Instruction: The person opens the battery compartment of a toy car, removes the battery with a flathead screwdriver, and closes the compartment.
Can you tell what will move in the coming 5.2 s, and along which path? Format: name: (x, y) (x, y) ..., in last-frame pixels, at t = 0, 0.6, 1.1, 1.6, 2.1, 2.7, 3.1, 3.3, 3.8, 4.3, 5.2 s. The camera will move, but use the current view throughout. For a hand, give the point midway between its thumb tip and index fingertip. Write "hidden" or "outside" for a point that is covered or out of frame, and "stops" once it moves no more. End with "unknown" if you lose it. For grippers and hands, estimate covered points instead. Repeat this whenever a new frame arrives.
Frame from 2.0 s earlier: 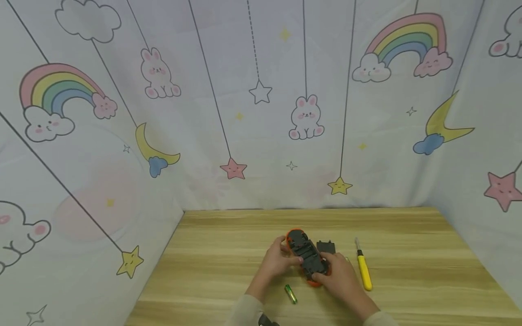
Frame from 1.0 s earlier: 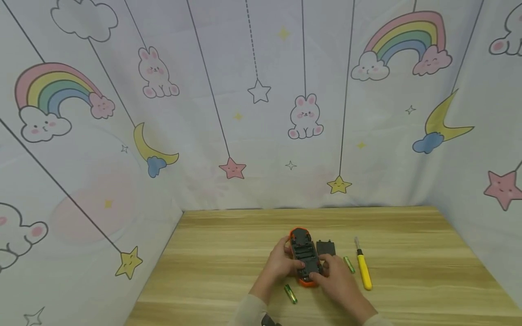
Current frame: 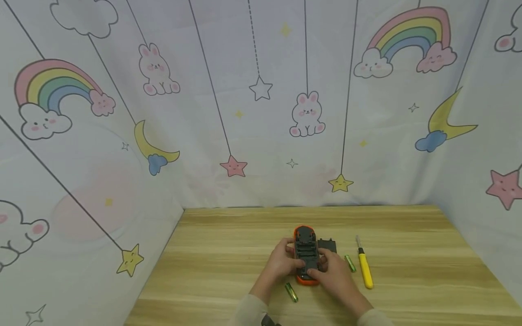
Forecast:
black battery cover: (327, 246) (327, 246) (327, 246) (327, 246) (326, 245) (325, 245) (326, 245) (326, 245) (330, 244) (329, 237) (307, 244)
right hand: (308, 258) (310, 256) (317, 247) (321, 238) (321, 237) (320, 242) (321, 243) (322, 243) (326, 238) (326, 232) (307, 238)

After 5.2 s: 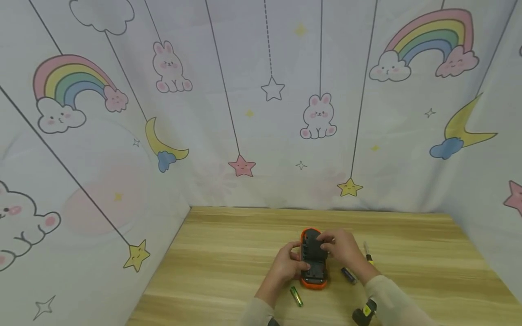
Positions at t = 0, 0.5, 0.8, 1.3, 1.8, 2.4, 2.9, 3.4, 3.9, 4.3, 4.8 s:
right hand: (314, 242) (311, 246) (309, 246) (311, 246) (311, 247) (309, 247) (309, 249) (306, 255) (305, 253) stops

